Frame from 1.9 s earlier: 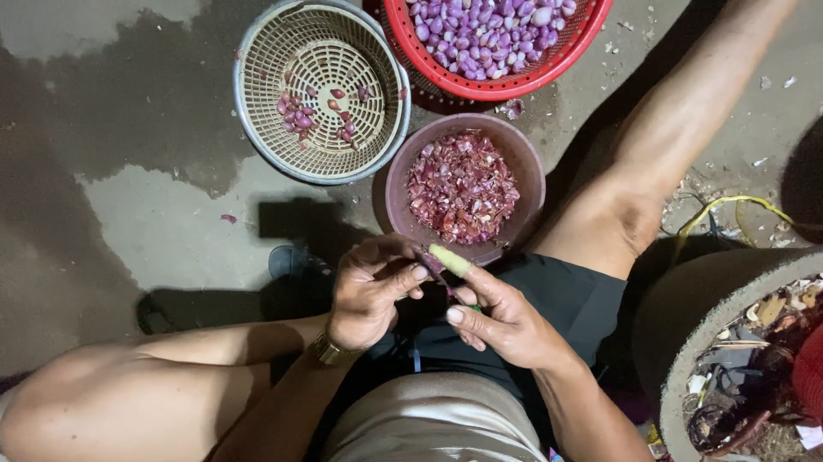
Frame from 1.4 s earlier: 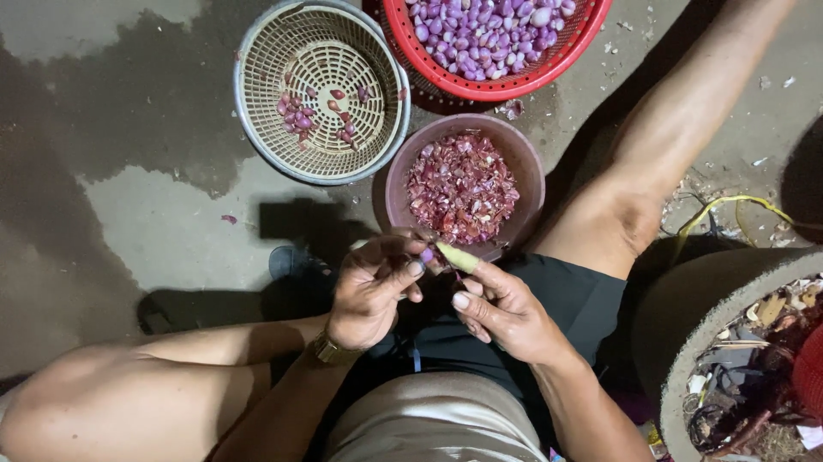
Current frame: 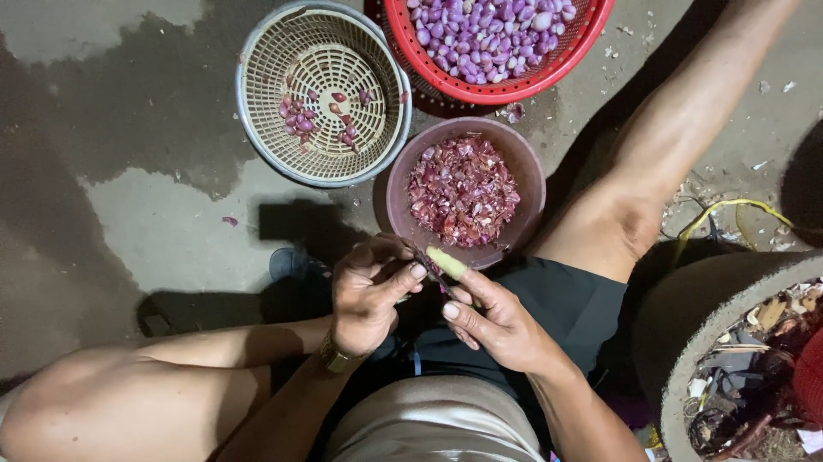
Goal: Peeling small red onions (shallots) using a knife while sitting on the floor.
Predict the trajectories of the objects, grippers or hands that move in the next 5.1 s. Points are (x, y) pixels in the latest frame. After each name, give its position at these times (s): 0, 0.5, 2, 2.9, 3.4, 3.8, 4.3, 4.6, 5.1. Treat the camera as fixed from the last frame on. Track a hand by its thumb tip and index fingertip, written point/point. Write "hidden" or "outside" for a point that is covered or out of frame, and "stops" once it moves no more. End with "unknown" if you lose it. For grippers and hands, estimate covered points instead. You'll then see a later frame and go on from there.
small knife with green handle: (447, 293) (465, 287) (465, 292) (476, 268) (474, 268) (463, 295) (458, 303) stops
small purple shallot: hidden hidden hidden hidden hidden (371, 164) (409, 261) (417, 269) (419, 273)
left hand: (422, 267)/(409, 259) (417, 258)/(408, 249) (424, 263)/(422, 250) (425, 128)/(414, 96) (336, 147)/(337, 135) (364, 154)/(370, 141) (411, 267)/(409, 249) (416, 271)/(407, 255) (423, 273)/(411, 264)
right hand: (451, 308)/(436, 257) (461, 293)/(451, 234) (460, 300)/(451, 249) (470, 258)/(474, 209) (464, 267)/(462, 217) (450, 277)/(448, 217) (452, 304)/(439, 245) (455, 315)/(440, 264) (456, 320)/(443, 263)

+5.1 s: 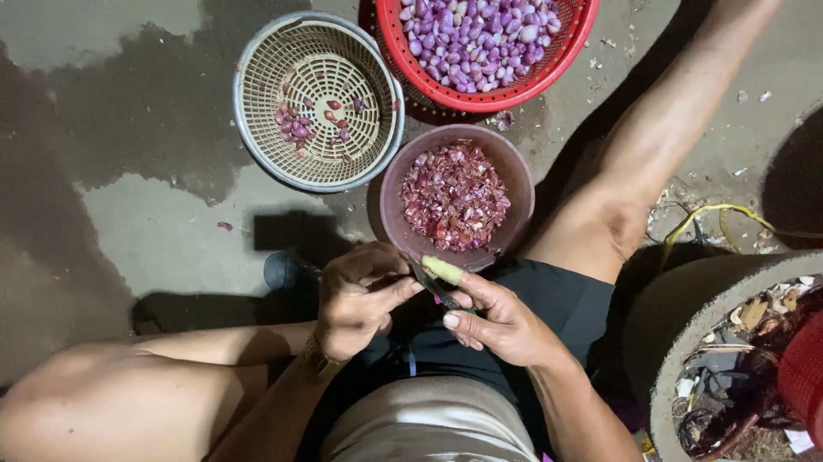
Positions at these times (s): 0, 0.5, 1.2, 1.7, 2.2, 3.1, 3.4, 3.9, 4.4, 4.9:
small knife with green handle: (447, 299) (457, 300) (455, 302) (451, 301) (451, 301) (458, 294) (475, 285) (487, 267) (455, 259) (458, 266)
small purple shallot: (413, 273) (408, 261) (425, 274) (418, 267) (420, 265) (422, 258) (421, 255) hidden hidden hidden
left hand: (417, 273)/(405, 264) (407, 262)/(404, 246) (432, 281)/(419, 267) (419, 272)/(409, 258) (420, 274)/(413, 258) (417, 265)/(415, 249) (412, 258)/(414, 244) (381, 110)/(369, 85) (335, 139)/(337, 139) (355, 149)/(354, 147)
right hand: (450, 319)/(436, 263) (460, 312)/(445, 255) (454, 309)/(438, 264) (450, 318)/(436, 261) (452, 320)/(437, 258) (454, 307)/(444, 256) (469, 283)/(464, 231) (484, 250)/(466, 226) (439, 251)/(436, 214) (444, 258)/(440, 219)

